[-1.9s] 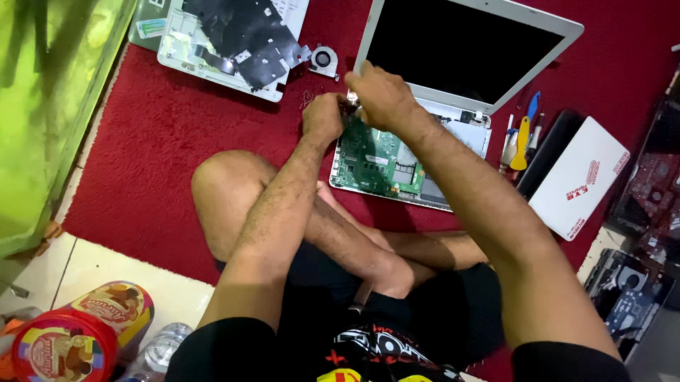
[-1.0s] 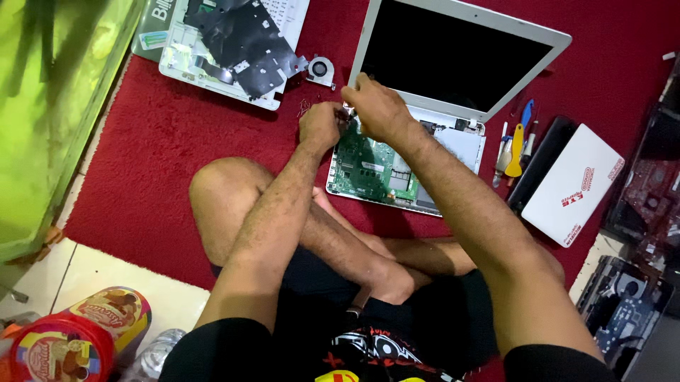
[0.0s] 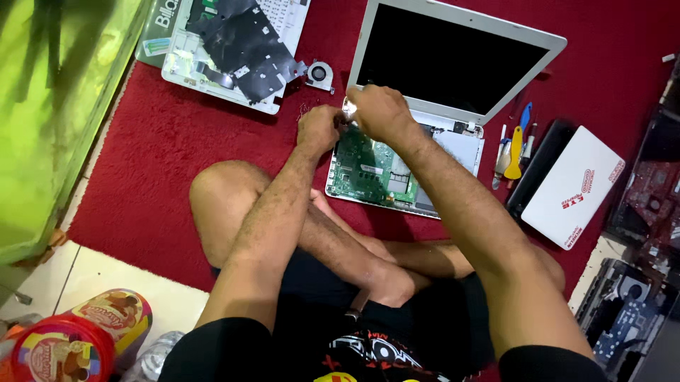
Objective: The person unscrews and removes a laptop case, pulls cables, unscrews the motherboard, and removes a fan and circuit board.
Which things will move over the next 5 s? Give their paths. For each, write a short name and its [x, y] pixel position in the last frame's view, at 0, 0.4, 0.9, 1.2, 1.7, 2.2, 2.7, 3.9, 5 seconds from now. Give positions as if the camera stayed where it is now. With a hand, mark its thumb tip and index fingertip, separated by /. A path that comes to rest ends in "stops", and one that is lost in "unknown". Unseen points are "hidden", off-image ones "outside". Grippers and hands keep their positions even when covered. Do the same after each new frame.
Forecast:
left hand: [338, 129]/[347, 122] [342, 123]/[346, 120] [315, 102]/[314, 101] [317, 103]/[316, 100] [317, 105]/[316, 100] [319, 103]/[318, 99] [344, 111]/[347, 109] [352, 114]/[351, 110] [354, 116]/[357, 110]
right hand: [355, 116]/[356, 104] [368, 95]/[364, 94] [369, 97]/[367, 97] [367, 96]/[365, 97] [362, 97]/[367, 95] [363, 94]/[369, 97] [365, 96]/[369, 98] [352, 104]/[363, 84] [358, 114]/[364, 88]

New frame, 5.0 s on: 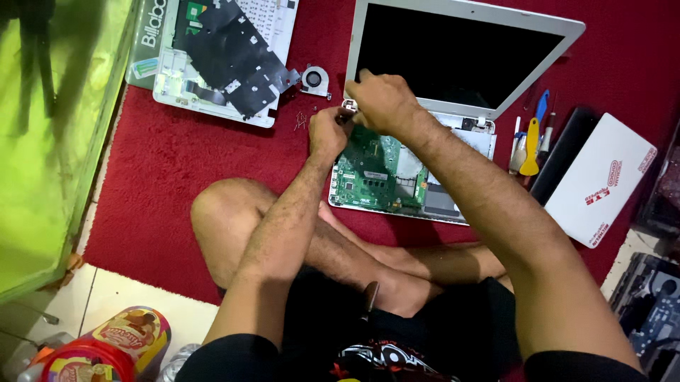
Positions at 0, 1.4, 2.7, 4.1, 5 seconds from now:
black and silver screwdriver: [356, 105] hidden [354, 106] [360, 107] [411, 147]
left hand: [351, 121]/[353, 114] [320, 98]/[313, 110] [350, 116]/[347, 112] [352, 118]/[353, 108] [314, 114]/[313, 111]
right hand: [352, 121]/[356, 93] [365, 96]/[366, 98] [367, 114]/[350, 89] [369, 107]/[358, 94] [402, 155]/[404, 152]

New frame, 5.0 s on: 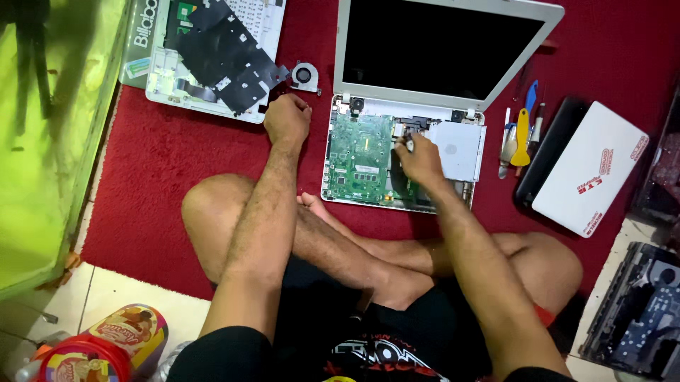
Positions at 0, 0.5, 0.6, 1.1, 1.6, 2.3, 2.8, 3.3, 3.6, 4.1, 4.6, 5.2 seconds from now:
black and silver screwdriver: [404, 141] [398, 117] [395, 118] [395, 114] [424, 107] [444, 145] [333, 120] [345, 118] [341, 117] [341, 114] [346, 116] [367, 128]
left hand: [308, 111]/[306, 108] [345, 119]/[343, 120] [345, 121]/[343, 121] [340, 130]/[342, 127] [339, 130]/[341, 126] [417, 165]/[425, 162] [327, 139]/[345, 139] [352, 124]/[360, 121] [350, 122]/[355, 121] [350, 121]/[356, 118] [367, 128]/[369, 123] [381, 140]/[383, 133]
right hand: [395, 149]/[398, 146] [396, 121]/[398, 118] [396, 124]/[396, 117] [398, 123]/[399, 112] [414, 110]/[414, 111] [427, 148]/[428, 139] [423, 148]/[428, 150] [421, 153]/[429, 152] [419, 152]/[426, 154] [436, 163]/[440, 164] [397, 162]/[398, 161] [396, 160]/[395, 162]

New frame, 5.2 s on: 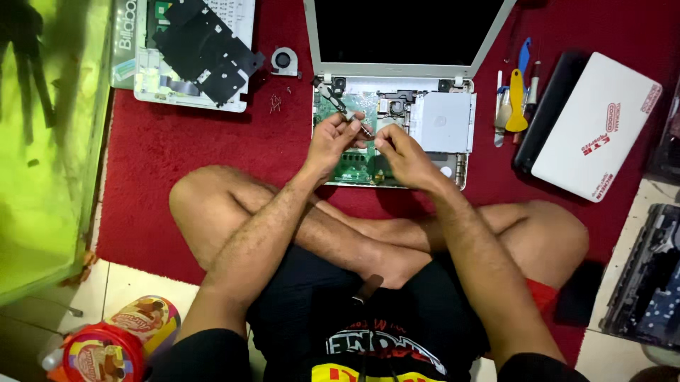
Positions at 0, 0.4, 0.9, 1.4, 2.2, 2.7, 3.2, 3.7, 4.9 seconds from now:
black and silver screwdriver: [345, 111] [349, 110] [344, 112] [349, 105] [355, 106] [355, 107] [359, 110] [425, 117] [478, 150]
left hand: [359, 122]/[362, 115] [366, 130]/[367, 118] [357, 121]/[360, 114] [357, 121]/[363, 111] [364, 130]/[361, 121] [364, 129]/[362, 121] [367, 132]/[366, 124] [387, 157]/[390, 127] [309, 130]/[313, 124]
right hand: [379, 141]/[378, 144] [378, 146]/[379, 151] [373, 141]/[372, 145] [396, 134]/[391, 122] [365, 144]/[372, 135] [370, 139]/[373, 128] [380, 127]/[377, 124] [413, 133]/[421, 126] [364, 135]/[376, 128]

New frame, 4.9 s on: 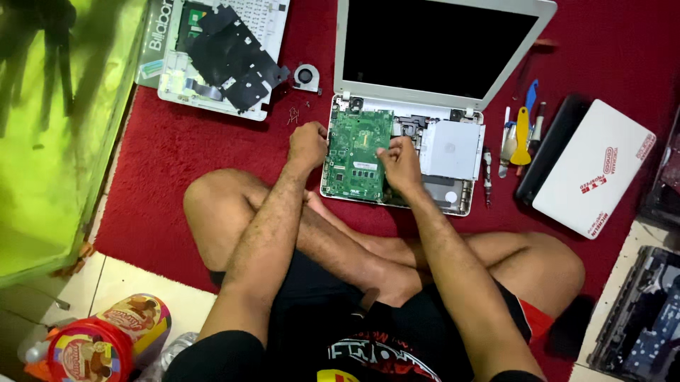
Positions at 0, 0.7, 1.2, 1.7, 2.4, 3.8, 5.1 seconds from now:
green laptop motherboard: [358, 155] [401, 148] [412, 152] [358, 152] [340, 154] [363, 155] [377, 162]
small metal bracket: hidden hidden hidden [364, 139] [345, 136] hidden [349, 151]
left hand: [323, 141]/[327, 136] [329, 134]/[330, 129] [374, 145]/[381, 137] [338, 143]/[384, 146] [313, 133]/[355, 138] [332, 121]/[329, 106] [353, 143]/[353, 143]
right hand: [377, 150]/[388, 146] [435, 148]/[442, 139] [446, 166]/[458, 148] [351, 213]/[352, 188] [460, 188]/[467, 178] [393, 148]/[407, 130] [505, 147]/[518, 137]

